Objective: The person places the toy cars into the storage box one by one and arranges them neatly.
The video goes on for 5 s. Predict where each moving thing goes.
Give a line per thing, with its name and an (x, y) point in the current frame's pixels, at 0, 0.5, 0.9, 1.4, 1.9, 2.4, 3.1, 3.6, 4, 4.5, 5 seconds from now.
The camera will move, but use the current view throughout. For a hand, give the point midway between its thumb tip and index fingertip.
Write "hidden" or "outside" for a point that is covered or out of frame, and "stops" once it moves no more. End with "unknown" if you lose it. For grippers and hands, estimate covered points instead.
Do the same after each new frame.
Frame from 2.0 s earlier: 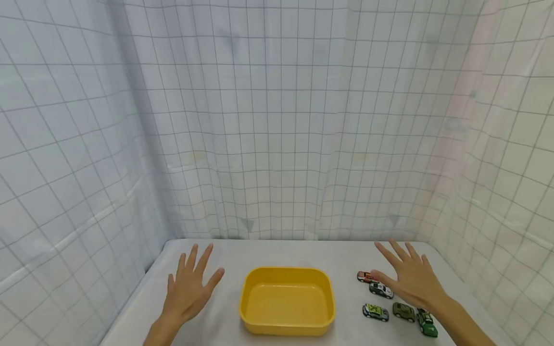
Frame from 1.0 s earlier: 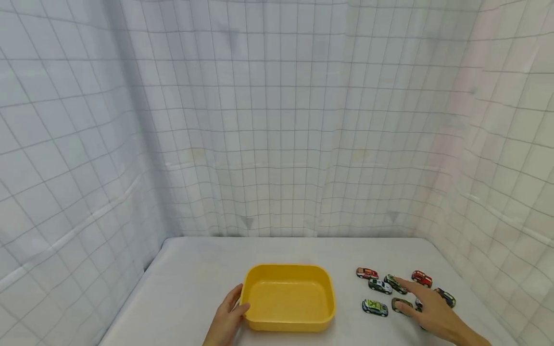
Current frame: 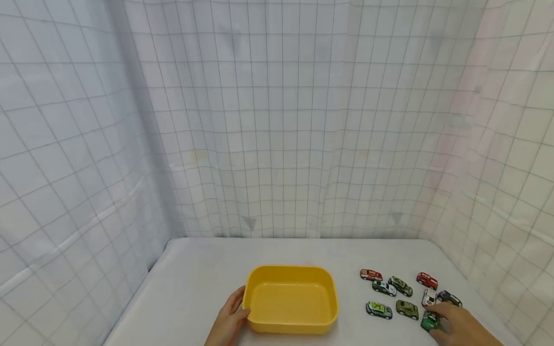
dark green toy truck: (431, 322) (431, 325) (431, 327) (428, 318) (394, 291) (368, 283) (331, 273) (308, 274) (293, 278) (277, 284) (266, 288)
right hand: (415, 321) (417, 325) (418, 327) (417, 317) (383, 295) (357, 285) (321, 275) (298, 275) (283, 278) (268, 287) (258, 292)

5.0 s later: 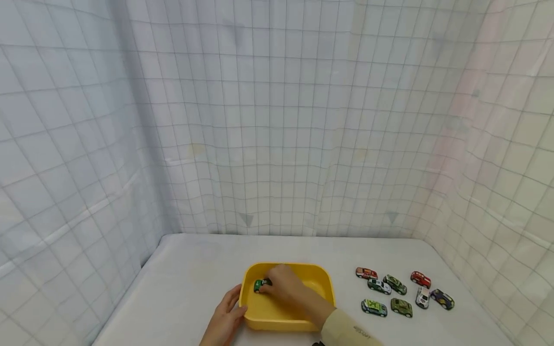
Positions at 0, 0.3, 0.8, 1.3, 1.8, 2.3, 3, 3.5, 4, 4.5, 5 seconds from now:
right hand: (254, 289) (253, 288) (255, 288) (261, 280) (271, 274) (282, 273) (305, 270) (323, 272) (343, 281) (358, 294) (361, 307)

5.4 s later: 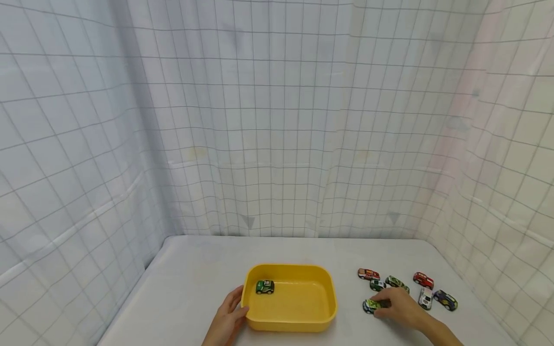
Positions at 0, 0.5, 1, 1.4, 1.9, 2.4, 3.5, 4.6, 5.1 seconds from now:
lime green toy race car: (375, 307) (372, 295) (362, 279) (344, 272) (323, 271) (310, 274) (289, 283) (288, 287) (287, 288)
right hand: (363, 308) (358, 295) (346, 278) (330, 273) (309, 271) (297, 273) (275, 285) (275, 288) (281, 281)

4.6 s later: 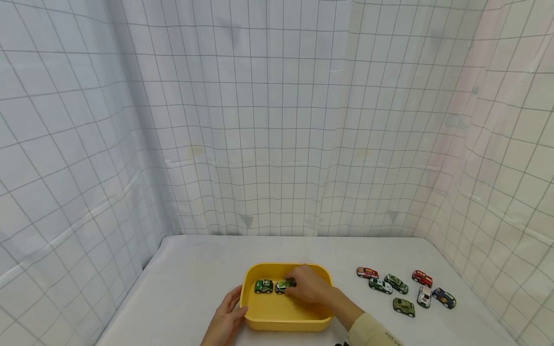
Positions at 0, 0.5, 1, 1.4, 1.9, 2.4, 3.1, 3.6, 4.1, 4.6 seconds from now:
right hand: (274, 287) (280, 281) (287, 277) (295, 275) (307, 272) (320, 274) (341, 279) (360, 286) (381, 295) (385, 302)

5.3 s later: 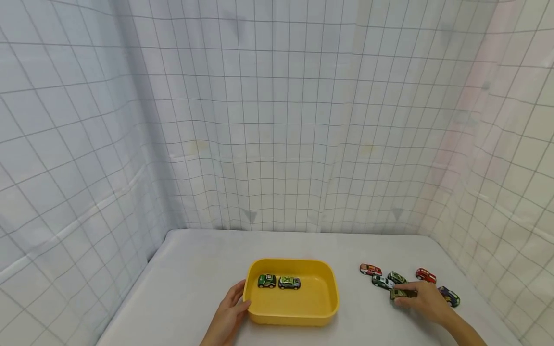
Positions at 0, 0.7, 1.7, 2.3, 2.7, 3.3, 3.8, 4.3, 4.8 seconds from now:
olive green toy car: (401, 294) (376, 272) (331, 266) (312, 275) (311, 279) stops
right hand: (383, 295) (358, 272) (315, 266) (295, 277) (294, 280) (295, 280) (302, 272) (311, 270) (326, 268)

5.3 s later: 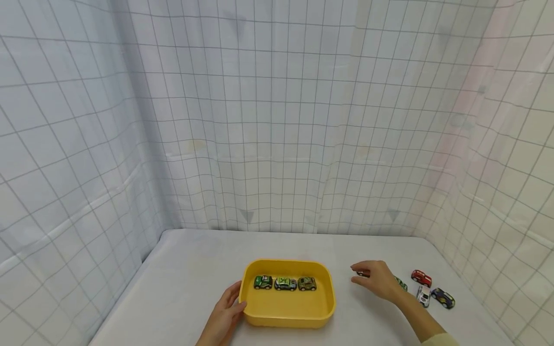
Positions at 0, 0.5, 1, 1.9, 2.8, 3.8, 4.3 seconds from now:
green and white toy car: (380, 283) (380, 283) (379, 282) (380, 280) (362, 272) (312, 276) (277, 283)
right hand: (342, 272) (357, 278) (365, 281) (366, 281) (348, 273) (299, 277) (266, 282)

